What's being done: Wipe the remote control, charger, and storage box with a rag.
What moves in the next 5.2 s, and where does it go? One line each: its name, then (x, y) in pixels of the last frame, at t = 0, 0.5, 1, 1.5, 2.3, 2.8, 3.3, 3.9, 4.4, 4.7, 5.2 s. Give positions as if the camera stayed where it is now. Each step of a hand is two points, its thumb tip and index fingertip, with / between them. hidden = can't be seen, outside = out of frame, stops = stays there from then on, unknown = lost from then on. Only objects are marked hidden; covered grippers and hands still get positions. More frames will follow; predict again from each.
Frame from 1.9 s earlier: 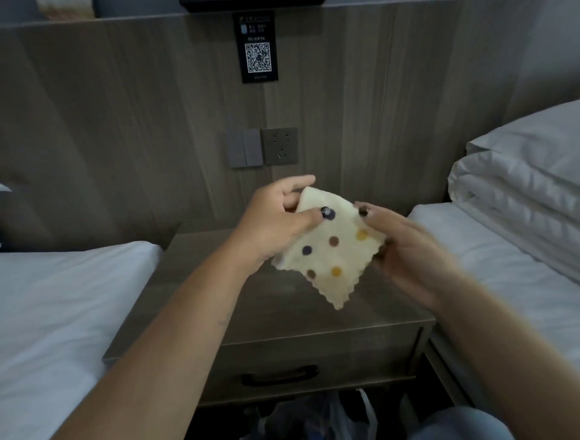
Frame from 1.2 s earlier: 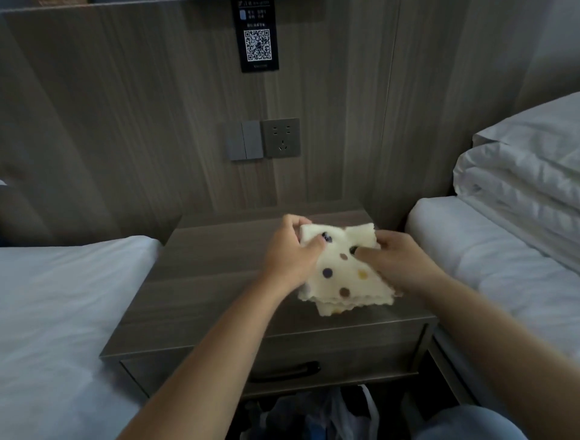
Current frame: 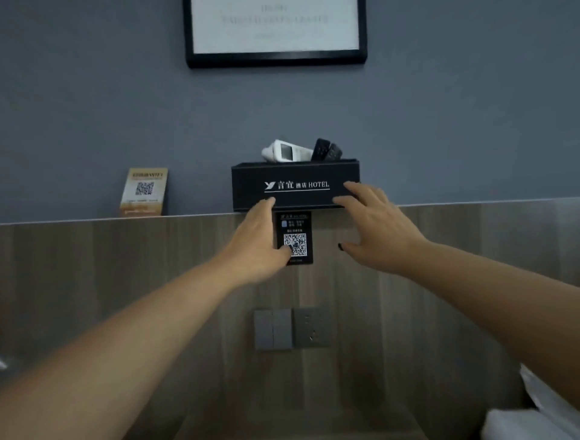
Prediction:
black hotel storage box: (295, 185) (299, 185) (297, 188) (280, 204) outside outside outside outside stops
white AUX remote control: (295, 152) (295, 158) (295, 153) (277, 126) outside outside outside outside outside outside outside
white plug-in device with clear bottle: (268, 152) (270, 158) (265, 147) (229, 125) outside outside outside stops
black remote control: (321, 150) (321, 153) (323, 150) (325, 129) outside outside outside stops
black remote control: (333, 152) (334, 157) (335, 152) (348, 131) outside outside outside stops
left hand: (292, 246)/(278, 196) (274, 217)/(270, 159) (262, 214)/(266, 164) (229, 250)/(230, 162) outside outside outside outside outside outside outside
right hand: (341, 243)/(336, 196) (334, 207)/(316, 153) (334, 211)/(313, 155) (343, 230)/(308, 139) outside outside outside outside outside outside outside

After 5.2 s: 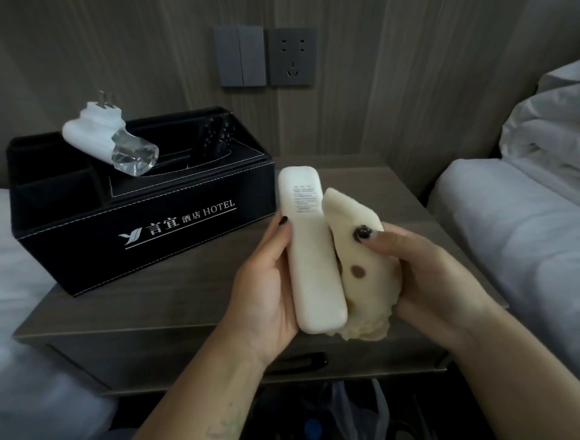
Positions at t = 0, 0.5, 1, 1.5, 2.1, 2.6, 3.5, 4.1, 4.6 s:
cream polka-dot rag: (364, 268) (287, 343) (154, 421) (186, 350) (285, 301) (276, 353) (286, 391) (330, 337) hidden
white AUX remote control: (312, 249) (278, 230) (246, 245) (258, 268) (279, 295) (282, 281) (292, 268) (302, 300) (309, 270)
left hand: (297, 219)/(314, 197) (261, 203)/(312, 214) (216, 220)/(287, 226) (242, 226)/(290, 236) (283, 259)/(315, 257) (277, 227)/(318, 226) (288, 243)/(325, 246) (335, 327)/(340, 272) (292, 317)/(320, 241)
right hand: (363, 238)/(334, 241) (295, 283)/(284, 248) (258, 305)/(235, 275) (282, 246)/(265, 219) (333, 193)/(323, 171) (304, 219)/(291, 204) (326, 277)/(319, 253) (341, 228)/(333, 211) (357, 203)/(350, 201)

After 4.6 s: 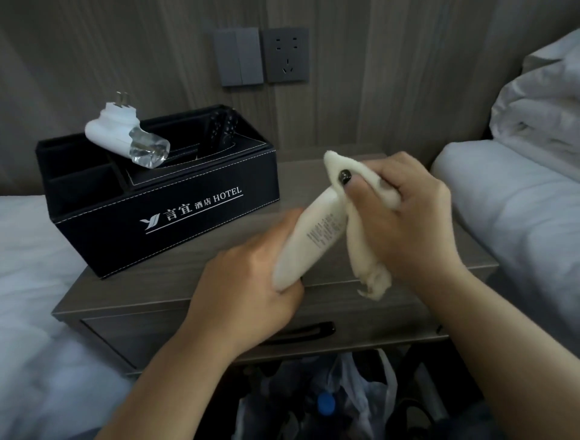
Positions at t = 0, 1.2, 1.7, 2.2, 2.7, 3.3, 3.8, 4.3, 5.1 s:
cream polka-dot rag: (358, 222) (330, 230) (308, 271) (307, 259) (302, 252) (301, 278) (295, 270) (284, 293) (412, 217)
white AUX remote control: (312, 236) (302, 243) (282, 226) (266, 213) (271, 213) (252, 204) (246, 205) (231, 187) (402, 238)
left hand: (299, 280)/(320, 208) (296, 213)/(330, 215) (272, 200)/(302, 193) (254, 183)/(295, 188) (257, 175)/(304, 187) (233, 171)/(283, 186) (217, 179)/(266, 176) (201, 166)/(212, 143) (370, 200)/(415, 201)
right hand: (351, 173)/(344, 171) (332, 198)/(306, 177) (303, 226)/(279, 201) (301, 219)/(276, 195) (296, 215)/(265, 187) (278, 249)/(251, 245) (295, 240)/(264, 218) (296, 257)/(271, 245) (430, 167)/(430, 146)

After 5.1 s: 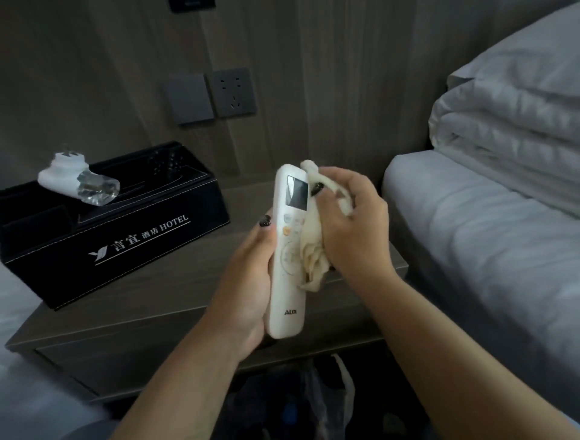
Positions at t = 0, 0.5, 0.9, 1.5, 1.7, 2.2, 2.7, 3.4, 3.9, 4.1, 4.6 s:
cream polka-dot rag: (314, 231) (325, 238) (358, 255) (327, 252) (267, 273) (249, 273) (244, 276) (238, 261) (231, 272) (225, 271) (243, 262)
white AUX remote control: (289, 251) (323, 229) (306, 203) (296, 215) (240, 215) stops
white plug-in device with clear bottle: (76, 180) (76, 180) (76, 180) (76, 180) (76, 180) (69, 170) (76, 195) (186, 222) (188, 222) (170, 220) (192, 223)
left hand: (271, 220)/(307, 218) (301, 204)/(320, 215) (314, 199)/(288, 180) (295, 180)/(265, 178) (240, 181)/(218, 154) (106, 178)/(40, 177) (111, 200)/(39, 178) (194, 244)/(197, 213) (194, 240)/(190, 212) (181, 237)/(189, 213) (201, 234)/(195, 211)
right hand: (324, 188)/(321, 170) (321, 193)/(305, 182) (355, 208)/(341, 202) (321, 203)/(308, 194) (254, 235)/(239, 225) (240, 244)/(225, 239) (236, 244)/(217, 237) (234, 217)/(210, 216) (232, 225)/(208, 213) (232, 226)/(202, 209) (254, 227)/(229, 227)

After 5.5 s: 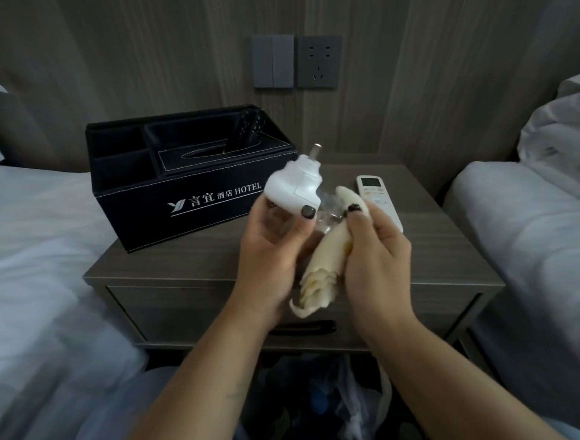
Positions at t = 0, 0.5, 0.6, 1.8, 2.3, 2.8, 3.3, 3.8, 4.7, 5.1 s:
cream polka-dot rag: (329, 254) (361, 280) (376, 286) (374, 247) (370, 266) (361, 282) (342, 280) (348, 281) (315, 226) (353, 257)
white plug-in device with clear bottle: (300, 189) (317, 184) (314, 193) (311, 207) (337, 225) (315, 234) (289, 232) (305, 251) (299, 245) (293, 234)
left hand: (312, 209)/(299, 193) (312, 202)/(315, 198) (320, 216)/(314, 198) (323, 213)/(323, 200) (360, 248)/(334, 220) (347, 258)/(314, 213) (301, 250)/(293, 209) (291, 266)/(297, 185) (321, 261)/(293, 208) (328, 254)/(275, 200)
right hand: (352, 208)/(335, 195) (353, 194)/(321, 218) (348, 197)/(322, 224) (379, 187)/(356, 179) (374, 199)/(347, 201) (348, 213)/(323, 197) (331, 217)/(314, 195) (326, 215)/(304, 203) (319, 239)/(310, 235) (366, 198)/(345, 194)

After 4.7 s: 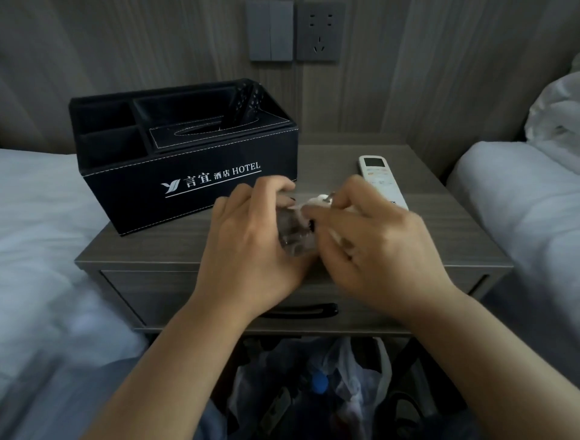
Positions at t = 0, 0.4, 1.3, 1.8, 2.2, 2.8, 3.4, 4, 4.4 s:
cream polka-dot rag: (319, 205) (360, 238) (331, 242) (344, 233) (380, 272) (421, 232) (398, 236) (340, 267) (330, 260)
white plug-in device with clear bottle: (303, 225) (297, 213) (301, 213) (322, 200) (358, 186) (353, 125) (346, 144) (357, 140) (357, 140)
black remote control: (238, 104) (238, 104) (238, 104) (238, 104) (238, 104) (238, 104) (238, 104) (238, 104) (209, 54)
left hand: (325, 242)/(295, 187) (333, 235)/(277, 177) (293, 207)/(320, 200) (311, 193)/(342, 193) (366, 207)/(332, 145) (362, 147)/(332, 107) (353, 166)/(324, 121) (247, 108)/(211, 62) (203, 38)/(188, 54)
right hand: (324, 219)/(314, 215) (374, 175)/(352, 170) (341, 183)/(325, 165) (364, 181)/(356, 161) (357, 203)/(351, 212) (423, 183)/(407, 185) (407, 189)/(391, 199) (332, 205)/(326, 223) (315, 201)/(315, 207)

